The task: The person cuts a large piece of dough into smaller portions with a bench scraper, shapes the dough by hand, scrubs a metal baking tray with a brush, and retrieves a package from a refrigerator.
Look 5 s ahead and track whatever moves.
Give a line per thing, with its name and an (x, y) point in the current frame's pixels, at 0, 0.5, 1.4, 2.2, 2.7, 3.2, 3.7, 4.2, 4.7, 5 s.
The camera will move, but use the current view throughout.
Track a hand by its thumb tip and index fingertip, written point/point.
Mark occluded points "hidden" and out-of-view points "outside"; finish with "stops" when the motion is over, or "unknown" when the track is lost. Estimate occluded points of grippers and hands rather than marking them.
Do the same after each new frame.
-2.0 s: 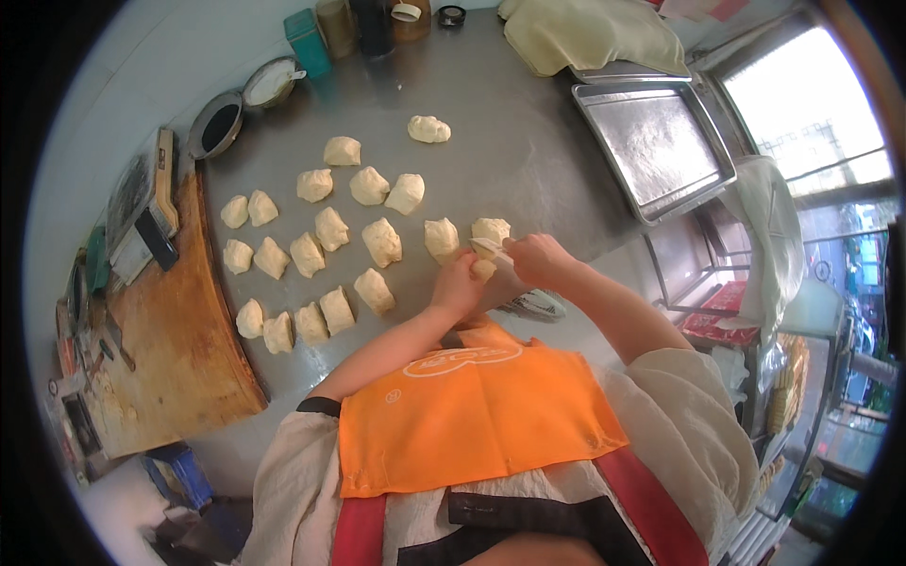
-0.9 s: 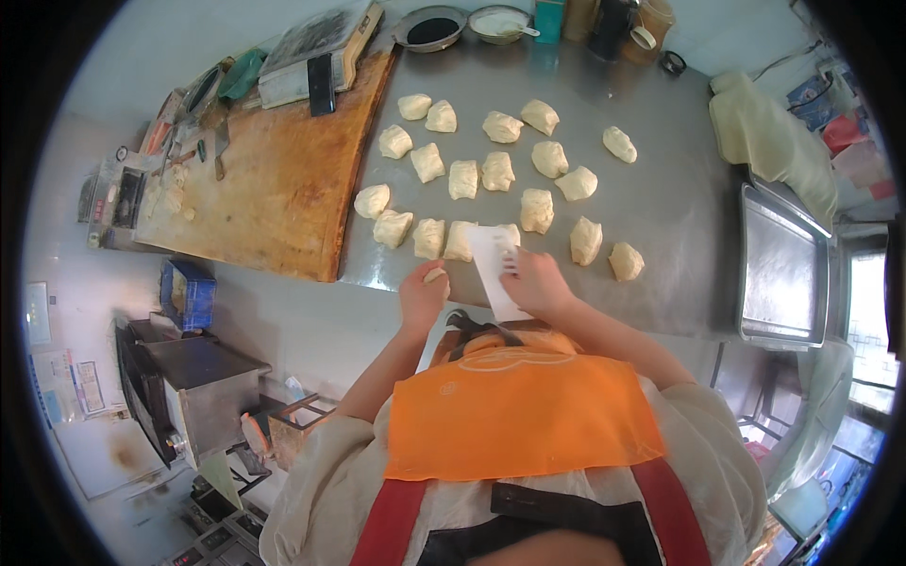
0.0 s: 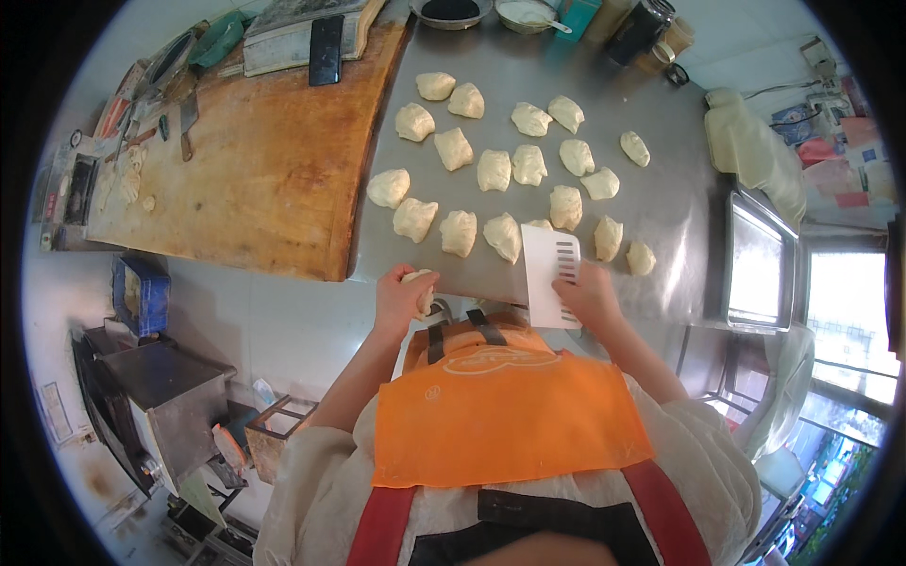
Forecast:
white plastic bench scraper: (549, 276) (460, 251) (418, 271) (397, 265) (634, 239) (723, 238) stops
lump of dough trimmings: (420, 290) (443, 259) (396, 251) (386, 251) (376, 232) (517, 230) (607, 206) (729, 146) (703, 181) (693, 172)
left hand: (433, 277)/(430, 274) (447, 271)/(439, 247) (397, 261)/(390, 240) (379, 261)/(366, 222) (368, 229)/(374, 208) (516, 199)/(533, 199) (570, 168)/(593, 170) (600, 141)/(616, 149) (457, 227)/(465, 224) (452, 267)/(451, 267)
right hand: (562, 281)/(566, 276) (481, 272)/(485, 263) (431, 262)/(436, 262) (408, 267)/(416, 262) (647, 248)/(646, 249) (539, 203)/(539, 190) (611, 225)/(614, 190) (758, 191)/(752, 169) (718, 197)/(722, 197) (690, 171)/(697, 161)

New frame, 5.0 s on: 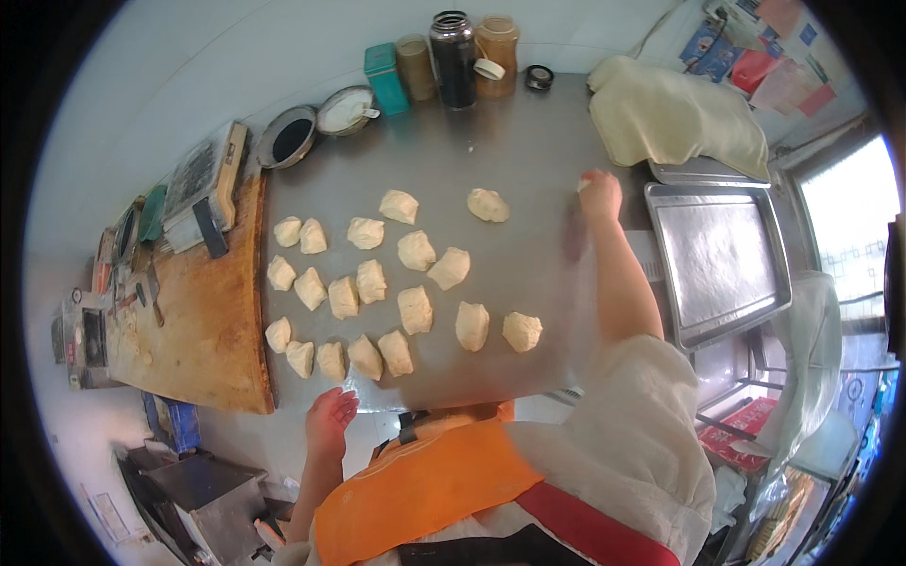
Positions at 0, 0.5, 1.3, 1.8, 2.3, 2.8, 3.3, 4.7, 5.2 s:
white plastic bench scraper: (644, 255) (644, 255) (626, 249) (539, 215) (329, 315) (313, 269) (309, 252) (425, 262) (409, 255)
lump of dough trimmings: (583, 185) (519, 265) stops
left hand: (330, 396)/(338, 392) (326, 411)/(332, 405) (315, 416)/(320, 411) (312, 345)/(309, 335) (363, 320)/(352, 319) (307, 269)/(310, 272) (310, 262)/(313, 262) (332, 307)/(332, 289) (410, 249)/(408, 248)
right hand: (583, 185)/(588, 167) (557, 298)/(568, 270) (641, 261)/(635, 228) (553, 222)/(553, 214) (361, 321)/(357, 314) (329, 266)/(333, 258) (313, 236)/(316, 230) (438, 250)/(445, 244) (418, 248)/(423, 244)

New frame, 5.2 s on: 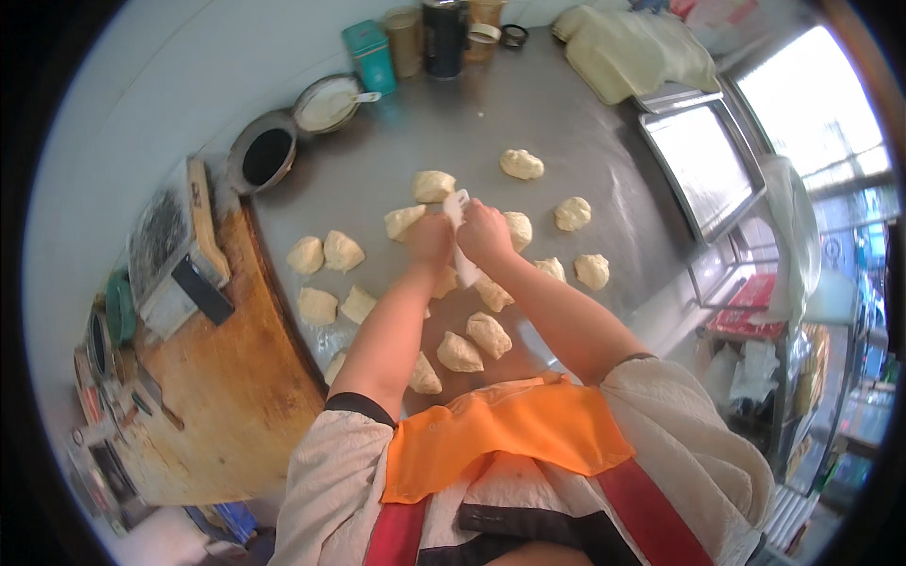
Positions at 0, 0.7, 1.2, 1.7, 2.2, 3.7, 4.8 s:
white plastic bench scraper: (460, 233) (650, 266) (658, 234) (658, 234) hidden hidden hidden
left hand: (447, 230)/(444, 229) (558, 226)/(552, 210) (547, 210)/(547, 208) (381, 409)/(409, 360) (288, 559)/(284, 530) outside outside
right hand: (470, 224)/(471, 218) (665, 269)/(666, 262) (629, 234)/(640, 206) (418, 423)/(395, 381) (309, 452)/(299, 437) outside outside

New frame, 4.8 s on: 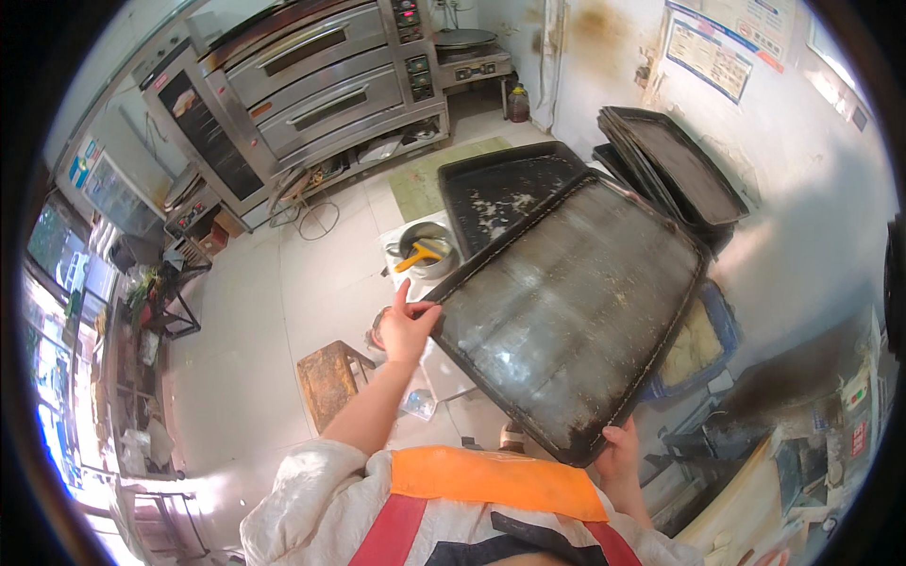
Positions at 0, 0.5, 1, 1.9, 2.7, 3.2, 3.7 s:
grey metal baking tray: (569, 314) (262, 469) (129, 299) (159, 167) (238, 22) (245, 21) outside
left hand: (437, 311)/(406, 287) (353, 346)/(354, 342) (166, 300)/(167, 296) (142, 227)/(145, 214) (193, 56)/(197, 48) (206, 50)/(204, 47) (255, 61)/(254, 61)
right hand: (605, 432)/(611, 394) (556, 531)/(554, 495) (247, 357)/(244, 322) (206, 155)/(198, 156) (223, 42)/(235, 25) (250, 52)/(250, 51) (302, 159)/(305, 163)

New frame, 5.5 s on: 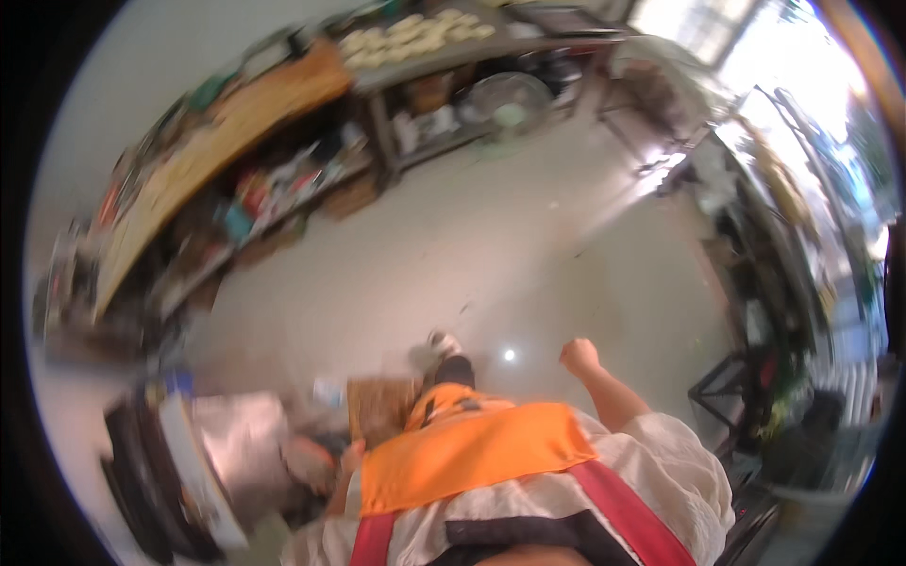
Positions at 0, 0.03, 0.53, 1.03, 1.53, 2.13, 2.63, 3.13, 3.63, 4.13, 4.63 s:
black baking tray with worn patches: (149, 474) (149, 474) (149, 474) (149, 474) (183, 519) (178, 513) (130, 502) hidden hidden hidden hidden
left hand: (370, 457)/(365, 457) (368, 445)/(363, 445) (273, 318)/(268, 316) (203, 434)/(207, 434) (195, 514)/(198, 511) (204, 515)/(218, 520) (152, 505)/(157, 508) (82, 447)/(79, 467) (87, 439)/(80, 457) (90, 444)/(82, 462) (86, 450)/(79, 460)
right hand: (553, 356)/(554, 355) (552, 351)/(555, 349) (485, 273)/(494, 268) (274, 207)/(274, 204) (203, 317)/(206, 319) (139, 457)/(141, 461) (160, 501)/(163, 511) unknown

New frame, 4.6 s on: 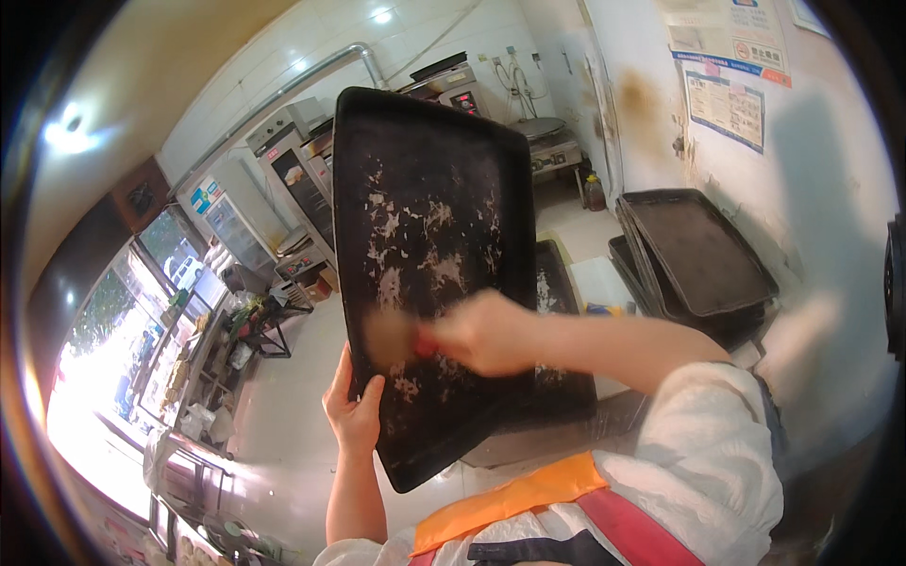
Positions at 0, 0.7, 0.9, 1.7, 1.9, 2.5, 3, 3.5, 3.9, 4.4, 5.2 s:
black baking tray with worn patches: (436, 276) (454, 271) (449, 272) (464, 303) (443, 300) (429, 306) (408, 310) (334, 367) (215, 446) (218, 513) outside
red-handled brush: (408, 338) (512, 224) (486, 351) (490, 400) (518, 316) (509, 379) (575, 345) hidden hidden hidden hidden
left hand: (379, 377)/(350, 340) (383, 366)/(361, 327) (373, 360)/(356, 316) (419, 330)/(407, 269) (409, 365)/(399, 303) (417, 400)/(413, 342) (403, 424)/(383, 358) (402, 464)/(367, 426) (308, 497)/(273, 465) (275, 563)/(261, 562) outside
right hand: (430, 313)/(411, 294) (526, 252)/(526, 248) (495, 356)/(486, 344) (507, 399)/(508, 394) (522, 325)/(523, 318) (526, 387)/(526, 379) (575, 357)/(573, 351) (583, 328)/(579, 320) (424, 360)/(422, 358) (263, 438)/(274, 436) outside

